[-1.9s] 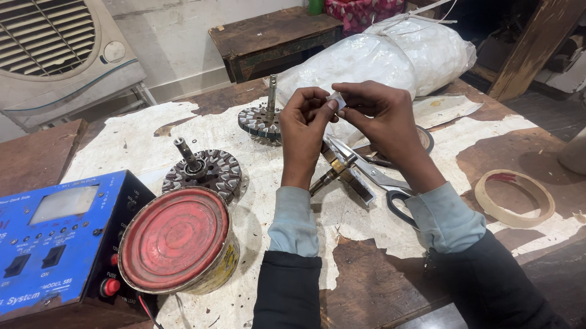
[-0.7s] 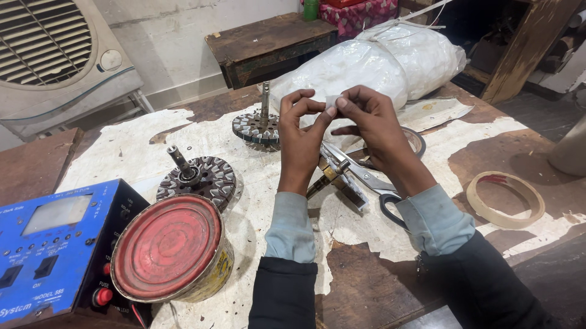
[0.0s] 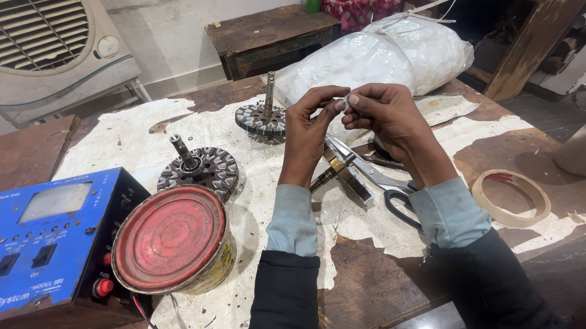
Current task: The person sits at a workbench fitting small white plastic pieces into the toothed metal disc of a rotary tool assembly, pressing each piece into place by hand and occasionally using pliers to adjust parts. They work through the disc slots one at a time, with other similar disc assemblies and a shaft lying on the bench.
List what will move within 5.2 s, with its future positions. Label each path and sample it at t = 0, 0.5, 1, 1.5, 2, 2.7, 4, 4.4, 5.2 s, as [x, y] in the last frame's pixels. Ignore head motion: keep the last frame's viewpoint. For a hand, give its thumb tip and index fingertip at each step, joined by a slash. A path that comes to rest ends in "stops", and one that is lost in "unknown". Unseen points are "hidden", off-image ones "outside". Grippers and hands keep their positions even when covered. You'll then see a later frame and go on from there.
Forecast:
slotted metal disc with shaft: [345, 172] [345, 172] [345, 172] [345, 172] [345, 172] [345, 172] [331, 154] [324, 148] [330, 137]
small white plastic piece: [346, 103] [347, 97] [348, 98] [346, 96] [344, 96] [341, 95] [345, 103] [326, 126] [355, 87]
left hand: [346, 101]/[348, 91] [343, 104]/[352, 84] [341, 103]/[349, 93] [342, 101]/[348, 84] [341, 103]/[341, 91] [338, 99]/[338, 93] [273, 111]/[280, 104] [260, 117]/[261, 111] [323, 101]/[328, 99]
right hand: [353, 96]/[347, 99] [358, 90]/[354, 91] [351, 93]/[349, 90] [353, 92]/[349, 89] [346, 97]/[347, 96] [346, 111]/[343, 88] [348, 107]/[348, 101] [330, 127]/[328, 121] [355, 90]/[357, 84]

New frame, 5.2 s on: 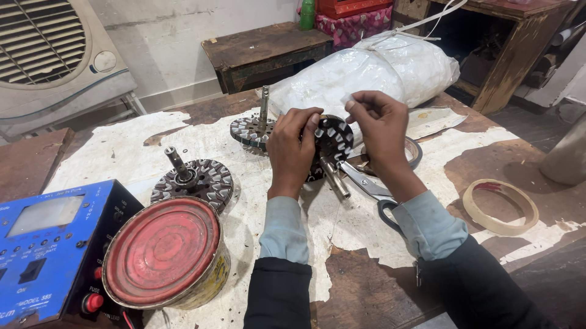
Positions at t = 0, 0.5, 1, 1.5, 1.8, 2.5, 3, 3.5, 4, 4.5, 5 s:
small white plastic piece: [347, 101] [329, 116] [325, 118] stops
left hand: [316, 113]/[321, 112] [304, 112]/[307, 109] [315, 113]/[316, 114] [315, 111]/[315, 112] [315, 112]/[316, 115] stops
right hand: [347, 103]/[350, 98] [332, 118]/[334, 111] [328, 123]/[331, 116] [328, 125]/[332, 119] [327, 124]/[330, 121] [327, 126]/[325, 119] [329, 123]/[328, 116] [330, 123]/[333, 121] [329, 123]/[332, 125] [328, 124]/[329, 121] [333, 122]/[331, 118]

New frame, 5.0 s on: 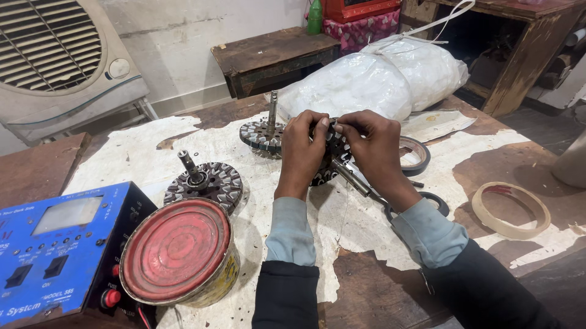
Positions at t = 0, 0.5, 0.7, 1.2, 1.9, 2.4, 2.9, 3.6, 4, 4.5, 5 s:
left hand: [326, 118]/[325, 122] [328, 119]/[328, 121] [329, 119]/[328, 121] [331, 119]/[330, 121] [328, 119]/[327, 123] [329, 120]/[330, 124] [333, 120]/[332, 125] [334, 118]/[333, 123] [333, 121]/[333, 124] [341, 131]/[334, 115] [344, 132]/[333, 120]
right hand: [340, 125]/[339, 121] [339, 126]/[339, 121] [340, 123]/[341, 120] [341, 127]/[341, 125] [338, 126]/[339, 121] [339, 127]/[345, 123] [342, 127]/[347, 122] [345, 127]/[347, 121] [341, 128]/[346, 122] [344, 138]/[339, 111] [346, 130]/[338, 114]

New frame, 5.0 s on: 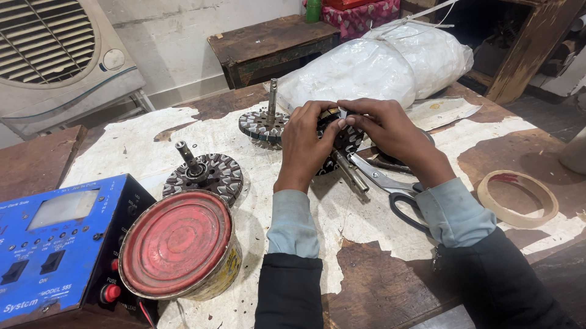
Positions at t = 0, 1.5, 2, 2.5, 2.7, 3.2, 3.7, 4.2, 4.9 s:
small white plastic piece: hidden hidden hidden hidden hidden [395, 147] [374, 105] [334, 105] [325, 107]
left hand: [345, 121]/[334, 109] [338, 118]/[332, 111] [334, 113]/[333, 109] [323, 103]/[330, 107] [323, 104]/[330, 108] [321, 103]/[326, 111] [326, 110]/[326, 104] [327, 107]/[326, 109] [318, 103]/[322, 114]
right hand: [348, 120]/[339, 103] [347, 118]/[341, 105] [348, 117]/[341, 105] [399, 119]/[405, 115] [400, 150]/[410, 141] [405, 144]/[404, 140] [373, 111]/[373, 106] [339, 110]/[333, 108] [335, 113]/[329, 102]

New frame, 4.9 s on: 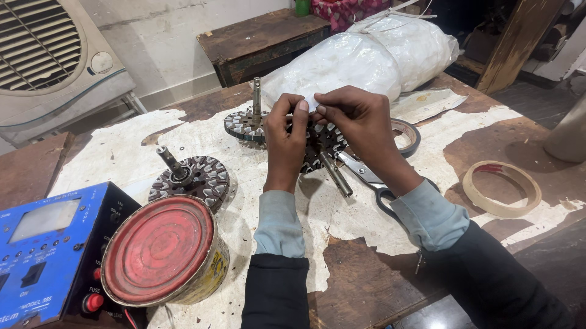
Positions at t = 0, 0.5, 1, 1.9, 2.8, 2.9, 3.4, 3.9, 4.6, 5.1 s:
small white plastic piece: [311, 103] [316, 94] [322, 99] [321, 102] [315, 112] [316, 115] [318, 113] [327, 108] [340, 102] [328, 112]
left hand: [304, 100]/[310, 110] [315, 103]/[317, 94] [314, 102]/[314, 95] [319, 104]/[318, 110] [307, 113]/[301, 117] [310, 113]/[304, 116] [315, 114]/[314, 113] [324, 115]/[325, 101] [322, 127]/[318, 120] [314, 112]/[317, 99]
right hand: [322, 109]/[316, 98] [324, 103]/[320, 96] [326, 105]/[320, 98] [328, 100]/[323, 93] [323, 118]/[304, 103] [324, 121]/[310, 106] [325, 128]/[321, 111] [329, 109]/[331, 101] [342, 100]/[347, 101] [331, 113]/[331, 110]

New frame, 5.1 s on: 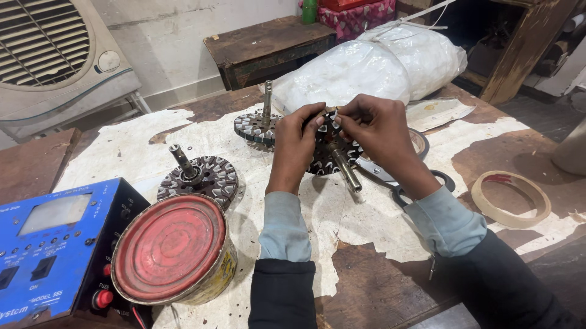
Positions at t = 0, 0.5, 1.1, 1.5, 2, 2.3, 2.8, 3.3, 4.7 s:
small white plastic piece: [336, 118] [332, 121] [330, 129] stops
left hand: [321, 118]/[325, 104] [324, 121]/[326, 107] [318, 122]/[329, 110] [321, 122]/[333, 111] [319, 123]/[331, 110] [320, 124]/[332, 111] [320, 125]/[332, 111] [323, 119]/[333, 113] [311, 114]/[321, 111]

